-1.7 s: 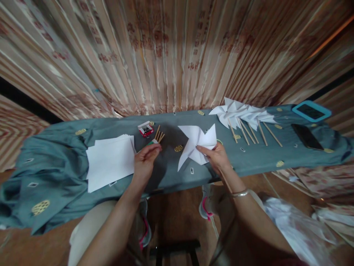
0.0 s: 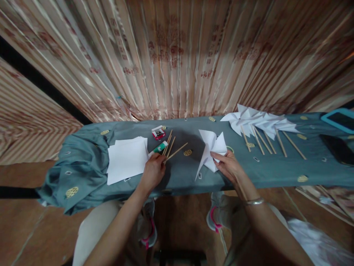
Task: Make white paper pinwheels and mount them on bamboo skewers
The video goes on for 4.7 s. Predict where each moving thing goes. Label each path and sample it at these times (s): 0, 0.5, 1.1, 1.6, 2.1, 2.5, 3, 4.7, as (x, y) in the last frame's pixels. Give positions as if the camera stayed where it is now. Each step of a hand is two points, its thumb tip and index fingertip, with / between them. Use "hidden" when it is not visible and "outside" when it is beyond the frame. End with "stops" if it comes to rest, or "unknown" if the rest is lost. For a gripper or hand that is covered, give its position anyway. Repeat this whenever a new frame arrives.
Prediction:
white paper pinwheel: (211, 151) (213, 151) (223, 160) (219, 166) (221, 168) (222, 170) (224, 167) (221, 163)
bamboo skewer: (175, 153) (185, 160) (190, 164) (189, 169) (191, 165) (195, 163) stops
left hand: (161, 164)/(168, 160) (181, 162)/(184, 159) (201, 152)/(199, 163) (203, 153)/(202, 157) (204, 154)/(203, 163) (208, 160)/(208, 160) (206, 163)/(208, 164) (206, 160)/(208, 164)
right hand: (210, 153)/(211, 148) (213, 153)/(214, 148) (217, 155)/(214, 148) (212, 156)/(207, 150) (212, 158)/(208, 150) (213, 156)/(212, 151) (212, 159)/(211, 153) (212, 160)/(211, 154)

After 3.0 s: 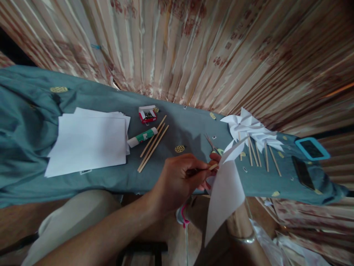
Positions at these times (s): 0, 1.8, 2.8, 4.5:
white paper pinwheel: (227, 181) (224, 175) (204, 161) (188, 163)
left hand: (212, 174)/(215, 176) (213, 171)/(214, 177) (205, 168)/(195, 174) (186, 169)/(184, 170)
right hand: (215, 168)/(212, 158) (214, 168)/(212, 160) (206, 162)/(203, 159) (190, 165)/(187, 162)

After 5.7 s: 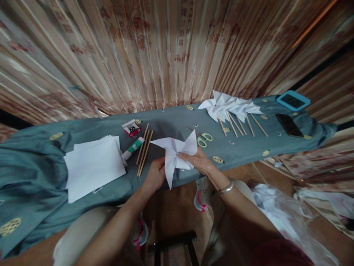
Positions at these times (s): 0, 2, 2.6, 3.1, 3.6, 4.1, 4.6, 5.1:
white paper pinwheel: (177, 154) (176, 153) (176, 152) (175, 148) (175, 143) (167, 133) (155, 118) (166, 110)
bamboo skewer: hidden hidden hidden hidden hidden (164, 166) (161, 152) (168, 144)
left hand: (178, 164)/(176, 169) (172, 169)/(173, 173) (170, 169)/(172, 172) unknown
right hand: (177, 155)/(177, 152) (177, 154)/(177, 152) (176, 154)/(177, 151) (177, 151)/(176, 148) (178, 147)/(176, 143) (185, 139)/(185, 132) (161, 169)/(161, 164) (164, 161)/(165, 162)

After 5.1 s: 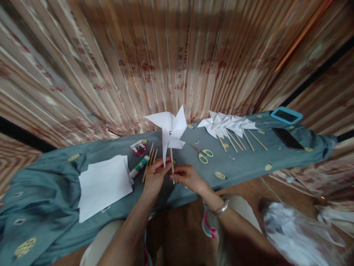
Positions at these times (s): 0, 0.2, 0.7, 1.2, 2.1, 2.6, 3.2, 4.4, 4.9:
white paper pinwheel: (170, 132) (171, 131) (174, 134) (178, 135) (180, 137) (181, 137) (186, 139) (184, 140) (190, 143)
bamboo skewer: (172, 161) (174, 160) (175, 163) (177, 164) (177, 164) (174, 158) (179, 161) (177, 162) (181, 166)
left hand: (173, 163)/(172, 159) (174, 165)/(174, 161) (177, 168)/(175, 164) (178, 170)/(177, 167) (179, 170)/(177, 168) (176, 168)/(174, 165) (181, 172)/(179, 170) (181, 172)/(178, 169) (185, 175)/(182, 174)
right hand: (169, 178)/(170, 178) (171, 177)/(173, 180) (195, 154)/(194, 144) (190, 164)/(181, 156) (193, 164)/(187, 169) (198, 158)/(192, 158) (187, 155)/(182, 142) (198, 156)/(192, 152) (187, 164)/(181, 153)

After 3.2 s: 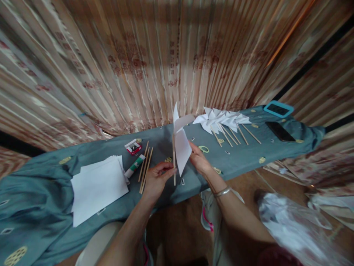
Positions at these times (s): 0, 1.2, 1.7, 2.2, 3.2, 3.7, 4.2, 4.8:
white paper pinwheel: (180, 136) (178, 137) (185, 140) (177, 140) (183, 138) (179, 134) (175, 135) (173, 134)
bamboo skewer: (174, 159) (173, 160) (178, 163) (176, 168) (180, 169) (178, 165) stops
left hand: (176, 169)/(174, 167) (177, 170)/(174, 167) (180, 173)/(178, 171) (177, 171)/(175, 168) (182, 175)/(180, 173) (180, 173)/(178, 171) (179, 172)/(177, 171) (179, 170)/(176, 168)
right hand: (182, 153)/(177, 139) (193, 153)/(187, 149) (182, 161)/(176, 150) (193, 153)/(186, 148) (191, 155)/(185, 135) (190, 159)/(178, 152) (203, 148)/(195, 140) (192, 167)/(179, 169)

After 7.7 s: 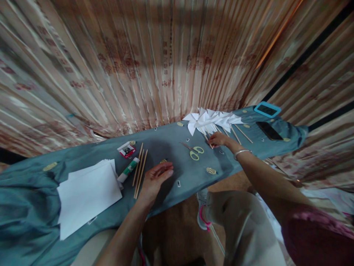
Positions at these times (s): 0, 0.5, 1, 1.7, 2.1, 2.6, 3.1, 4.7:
left hand: (175, 170)/(171, 164) (161, 171)/(159, 167) (109, 173)/(111, 170) (118, 202)/(113, 187) (108, 197)/(112, 195) (116, 201)/(114, 197) (97, 198)/(90, 188) (49, 208)/(45, 197)
right hand: (206, 145)/(210, 147) (204, 144)/(204, 146) (153, 173)/(148, 171) (151, 171)/(147, 170) (149, 172)/(144, 171) (148, 171)/(143, 171) (121, 206)/(119, 201) outside

